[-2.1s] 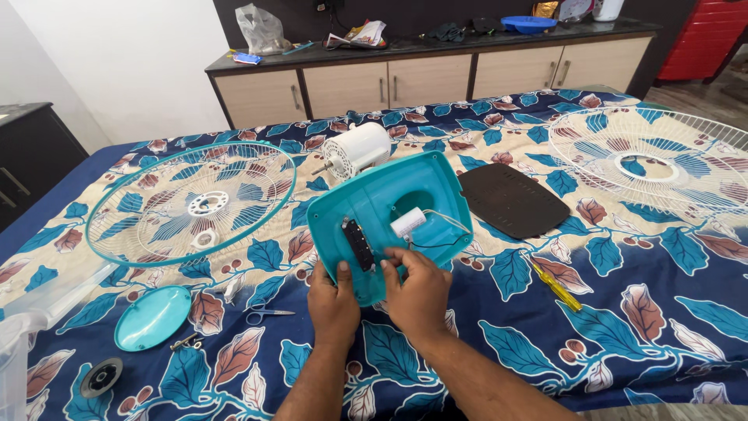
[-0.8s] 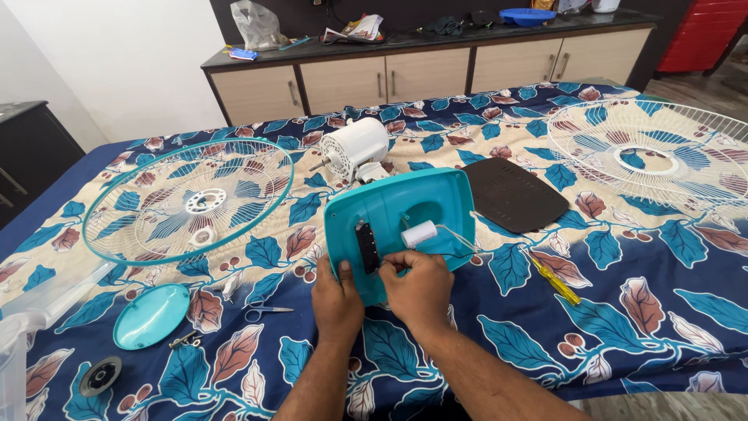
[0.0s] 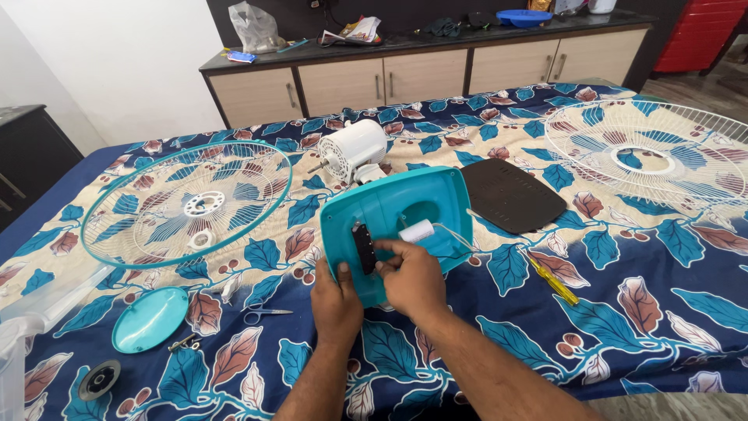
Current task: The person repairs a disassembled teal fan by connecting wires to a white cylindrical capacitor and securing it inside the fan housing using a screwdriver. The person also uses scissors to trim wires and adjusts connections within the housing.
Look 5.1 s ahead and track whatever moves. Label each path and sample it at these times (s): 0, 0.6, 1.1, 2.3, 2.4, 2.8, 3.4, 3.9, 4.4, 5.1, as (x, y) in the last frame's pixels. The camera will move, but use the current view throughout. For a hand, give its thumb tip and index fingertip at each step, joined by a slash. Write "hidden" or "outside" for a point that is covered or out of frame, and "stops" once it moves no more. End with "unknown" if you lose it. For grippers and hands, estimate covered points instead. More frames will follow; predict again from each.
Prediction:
thin fan wires: (383, 260) (383, 260) (381, 263) (387, 264) (393, 266) (407, 269) (410, 267) (408, 267) (405, 266) (404, 263)
left hand: (345, 260)/(342, 257) (345, 260)/(342, 257) (344, 260)/(342, 259) (343, 261)/(336, 255) (339, 260)/(330, 255) (334, 260)/(321, 256) (400, 286)/(389, 282) (401, 273)/(396, 275) (402, 278)/(395, 278) (412, 278)/(406, 285)
right hand: (376, 267)/(373, 247) (376, 264)/(374, 251) (376, 264)/(381, 259) (377, 261)/(381, 258) (379, 265)/(387, 257) (463, 239)/(477, 233) (494, 238)/(476, 253) (456, 252)/(463, 256) (426, 270)/(431, 237) (408, 268)/(412, 256)

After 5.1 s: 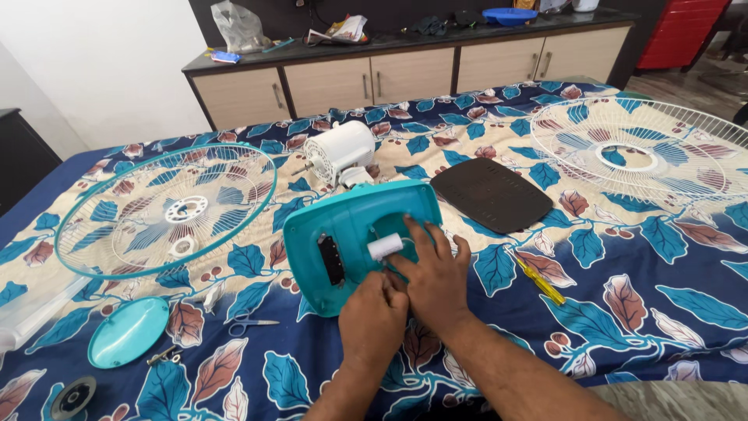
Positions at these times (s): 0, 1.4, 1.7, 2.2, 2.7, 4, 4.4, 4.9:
left hand: (394, 285)/(387, 292) (385, 276)/(390, 286) (380, 278)/(385, 283) (379, 273)/(383, 286) (383, 284)/(388, 293) (380, 298)/(377, 301) (370, 318)/(364, 301) (373, 315)/(371, 304)
right hand: (389, 275)/(392, 262) (395, 276)/(390, 279) (384, 261)/(385, 276) (383, 254)/(376, 262) (393, 238)/(394, 246) (384, 254)/(393, 268) (377, 288)/(376, 293) (376, 299)/(375, 295)

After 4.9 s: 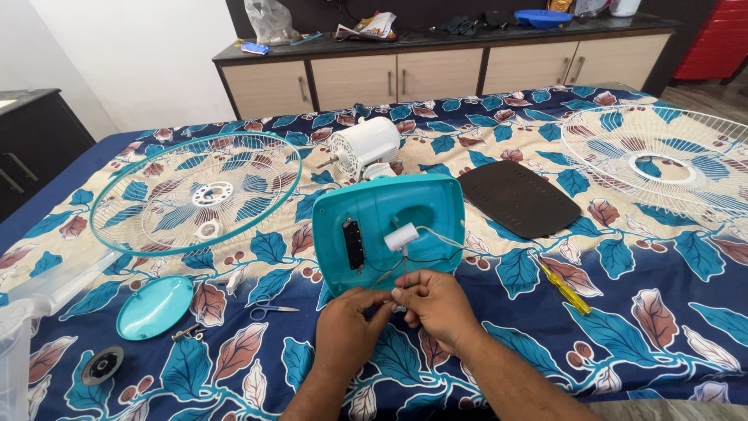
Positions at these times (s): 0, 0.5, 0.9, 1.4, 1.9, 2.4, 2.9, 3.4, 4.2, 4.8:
left hand: (394, 307)/(392, 296) (391, 307)/(386, 296) (394, 306)/(389, 303) (377, 291)/(379, 294) (388, 299)/(386, 302) (391, 304)/(381, 295) (383, 296)/(378, 303) (389, 300)/(384, 300) (391, 300)/(382, 300) (385, 295)/(381, 300)

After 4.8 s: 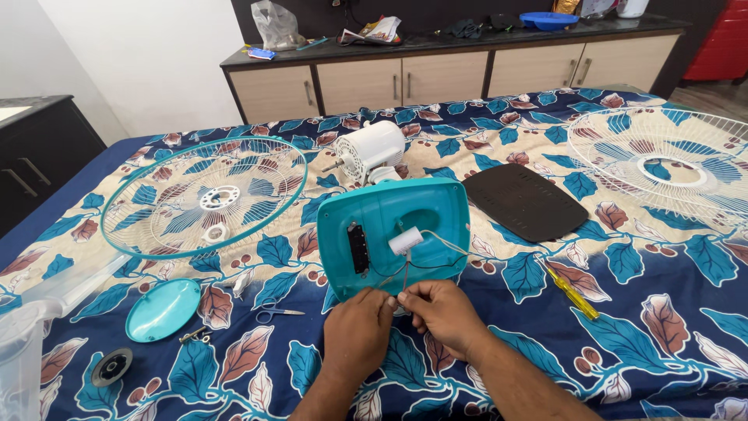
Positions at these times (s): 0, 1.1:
left hand: (392, 300)/(388, 305) (370, 284)/(367, 296)

